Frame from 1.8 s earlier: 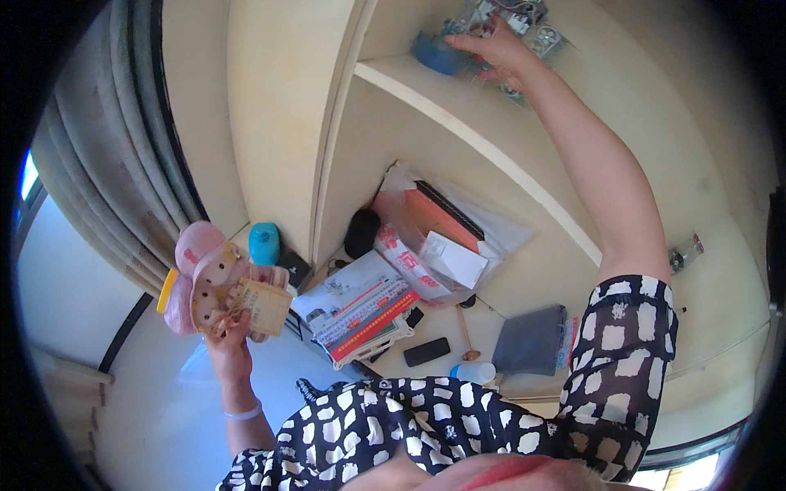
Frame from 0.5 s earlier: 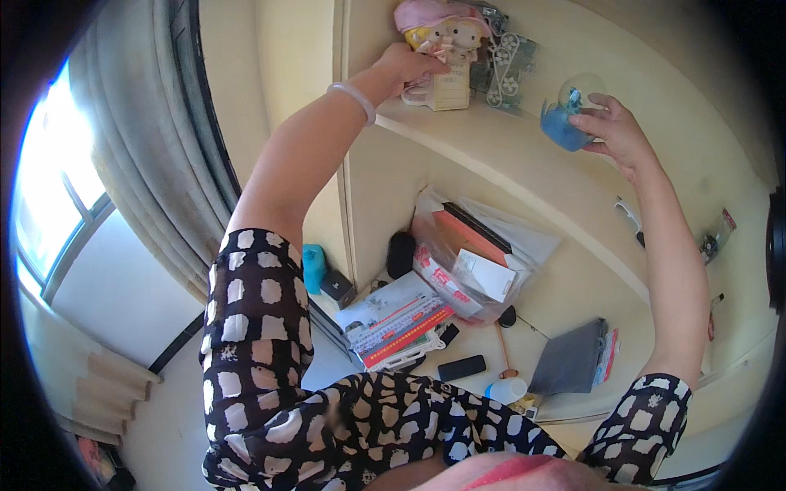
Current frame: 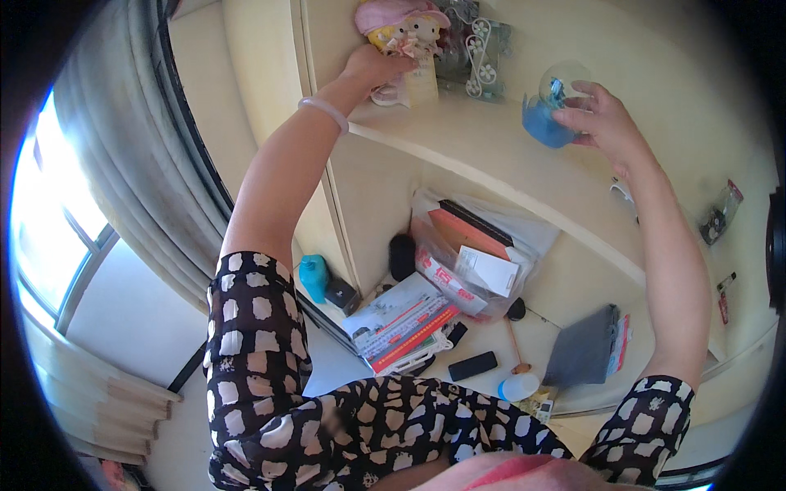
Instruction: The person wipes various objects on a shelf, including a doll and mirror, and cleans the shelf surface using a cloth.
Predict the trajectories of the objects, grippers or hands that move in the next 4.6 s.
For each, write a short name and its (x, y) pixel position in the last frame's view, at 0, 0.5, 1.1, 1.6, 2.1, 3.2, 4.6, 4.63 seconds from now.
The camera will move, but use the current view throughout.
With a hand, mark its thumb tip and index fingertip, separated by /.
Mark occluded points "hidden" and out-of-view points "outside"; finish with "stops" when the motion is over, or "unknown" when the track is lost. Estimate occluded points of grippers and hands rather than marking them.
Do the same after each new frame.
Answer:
pink twin doll figurine: (403, 47) (405, 49) (397, 53) (406, 59) (473, 64) (450, 64) (578, 97) (580, 98)
blue snow globe: (556, 107) (558, 112) (573, 113) (596, 112) (601, 107) (605, 122) (638, 126) (638, 127)
left hand: (412, 68)/(399, 60) (413, 67)/(387, 70) (405, 73)/(369, 69) (413, 80)/(372, 69) (464, 64)/(467, 57) (439, 68)/(435, 59) (571, 111)/(568, 95) (571, 113)/(568, 98)
right hand: (559, 113)/(575, 88) (560, 119)/(575, 92) (567, 117)/(591, 96) (590, 109)/(616, 100) (599, 104)/(623, 97) (608, 119)/(627, 108) (643, 124)/(651, 125) (642, 124)/(652, 124)

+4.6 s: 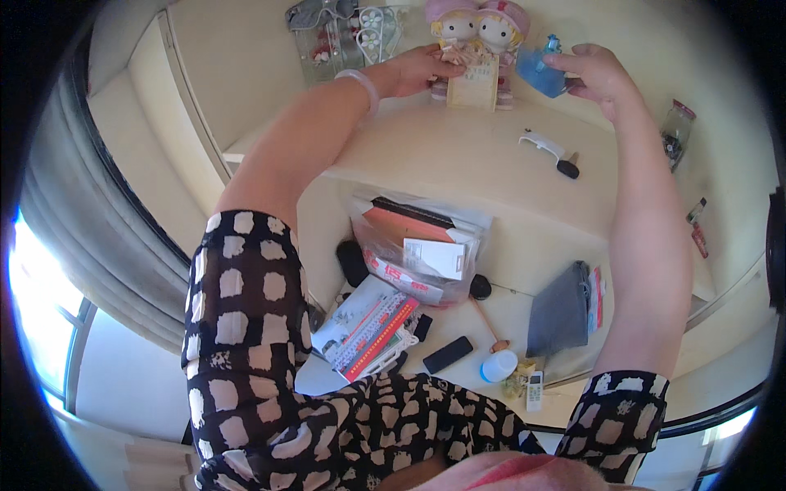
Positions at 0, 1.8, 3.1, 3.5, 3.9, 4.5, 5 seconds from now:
pink twin doll figurine: (475, 53) hidden (391, 393) (419, 390) (414, 379) (408, 363) (409, 356)
yellow cleaning cloth: (518, 378) (512, 368) (366, 393) (409, 359) (423, 352) (444, 340) (476, 327)
right hand: (545, 56)/(564, 56) (504, 383)/(511, 364) (384, 411)/(354, 378) (394, 357)/(373, 348) (397, 440)/(367, 427) (444, 340)/(433, 307) (480, 308)/(457, 290)

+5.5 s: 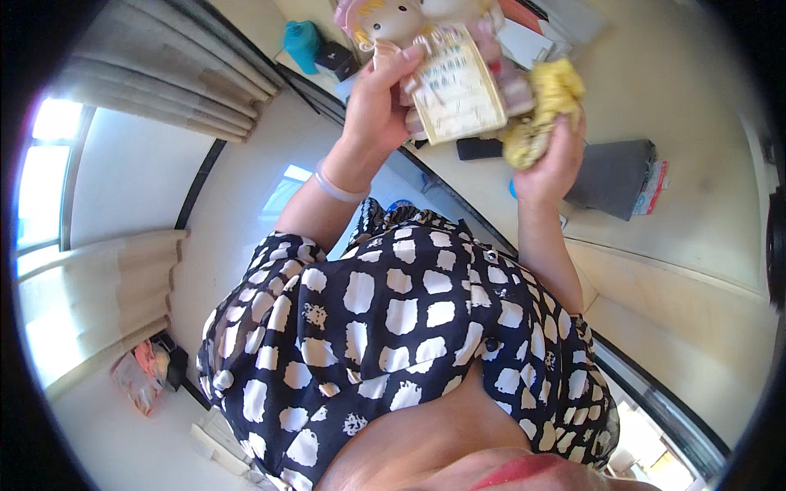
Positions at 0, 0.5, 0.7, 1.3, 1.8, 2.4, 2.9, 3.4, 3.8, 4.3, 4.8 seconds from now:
pink twin doll figurine: (440, 55) (421, 52) (428, 35) (386, 37) (388, 47) (361, 27) (375, 1) outside hidden hidden hidden
yellow cleaning cloth: (544, 110) (488, 80) (441, 104) (469, 137) (433, 115) (447, 178) (526, 183) (524, 188) (521, 195) (537, 210) (529, 204)
left hand: (411, 46)/(426, 40) (386, 43)/(427, 32) (383, 42)/(425, 31) (369, 36)/(387, 20) (359, 49)/(367, 36) (319, 37)/(329, 23) (314, 10)/outside outside unknown
right hand: (555, 112)/(556, 91) (486, 97)/(523, 56) (434, 139)/(436, 102) (468, 160)/(473, 119) (445, 144)/(427, 104) (461, 195)/(447, 165) (527, 195)/(530, 169) (523, 196)/(531, 172) (518, 203)/(527, 183) (533, 217)/(545, 201) (528, 211)/(539, 194)

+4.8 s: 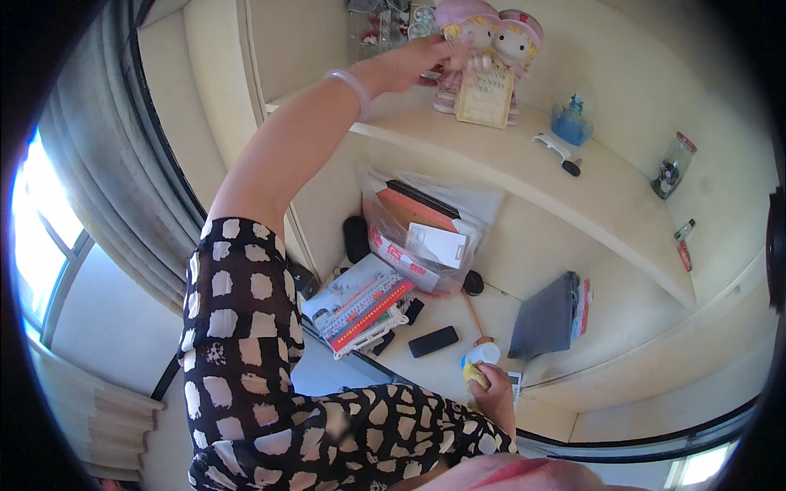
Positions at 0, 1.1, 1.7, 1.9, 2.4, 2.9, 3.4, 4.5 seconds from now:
yellow cleaning cloth: (474, 377) (468, 369) (461, 363) (464, 365) (464, 364) (463, 362) (461, 365) (470, 362)
hourglass in white scrollwork frame: (421, 21) (378, 44) (340, 49) (354, 49) (350, 48) (342, 43) (353, 40) (353, 39)
yellow plastic ring: (384, 78) (384, 78) (384, 78) (384, 78) (384, 78) (384, 78) (384, 78) (414, 24)
left hand: (467, 38)/(461, 48) (378, 37)/(381, 39) (343, 45)/(345, 44) (348, 41)/(354, 42) (333, 40)/(344, 39) (326, 30)/(333, 28) (346, 45)/(343, 50) (400, 35)/(398, 28)
right hand: (474, 382)/(481, 366) (466, 374)/(474, 357) (463, 369)/(468, 353) (464, 371)/(470, 355) (463, 369)/(470, 353) (462, 368)/(469, 352) (461, 371)/(467, 354) (468, 369)/(476, 352)

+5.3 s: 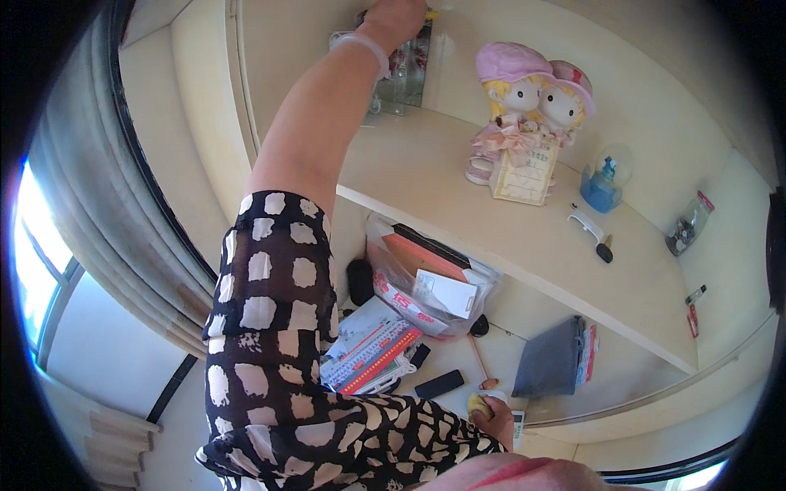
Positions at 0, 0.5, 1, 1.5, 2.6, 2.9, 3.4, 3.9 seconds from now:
yellow cleaning cloth: (478, 405) (477, 401) (474, 404) (474, 407) (471, 410) (473, 409) (474, 416) (473, 423)
hourglass in white scrollwork frame: (378, 92) (378, 92) (378, 92) (378, 92) (373, 84) (439, 84) (449, 84) (470, 101)
yellow plastic ring: (430, 15) (430, 39) (431, 67) (431, 100) (437, 144) (438, 154) stops
grey fabric piece with white trim: (366, 18) (379, 67) (390, 112) (400, 151) (406, 157) stops
left hand: (405, 25)/(412, 11) outside outside (423, 83)/(411, 92) (349, 92)/(343, 93) (413, 77)/(408, 73) (427, 80)/(419, 74) (474, 82)/(465, 98)
right hand: (476, 413)/(484, 399) (474, 408)/(482, 393) (471, 411)/(480, 395) (473, 415)/(480, 398) (472, 416)/(478, 400) (474, 416)/(480, 401) (472, 423)/(481, 408) (470, 429)/(479, 414)

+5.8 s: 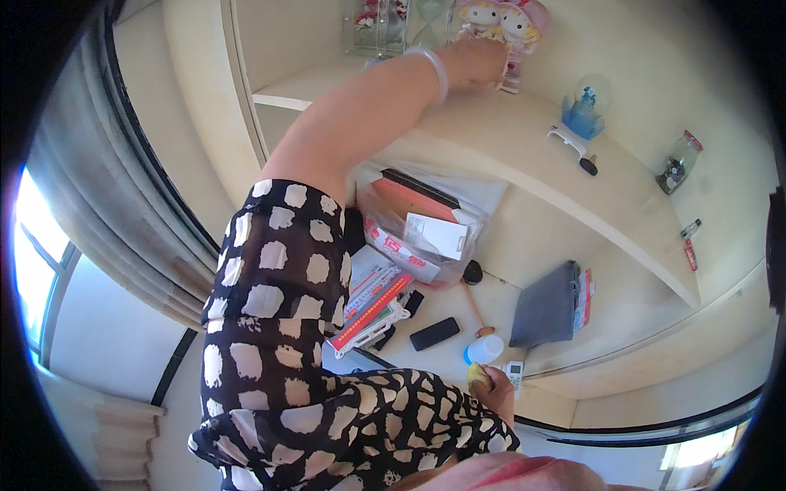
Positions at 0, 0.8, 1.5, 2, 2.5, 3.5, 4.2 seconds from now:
pink twin doll figurine: (497, 39) (498, 40) (497, 48) (509, 55) stops
yellow cleaning cloth: (478, 376) (482, 382) (481, 382) (485, 383) (491, 391) (509, 416) (507, 406)
grey fabric piece with white trim: (381, 59) (381, 59) (398, 70) (410, 78) (457, 24) (678, 113) hidden
left hand: (496, 77)/(487, 55) (523, 70)/(455, 21) (504, 62)/(455, 18) (413, 79)/(406, 63) outside (669, 68)/(663, 57) outside/(607, 2)
right hand: (475, 383)/(482, 367) (479, 390)/(488, 377) (477, 388)/(487, 374) (482, 389)/(491, 373) (489, 400)/(497, 385) (506, 424)/(516, 413) (506, 410)/(513, 399)

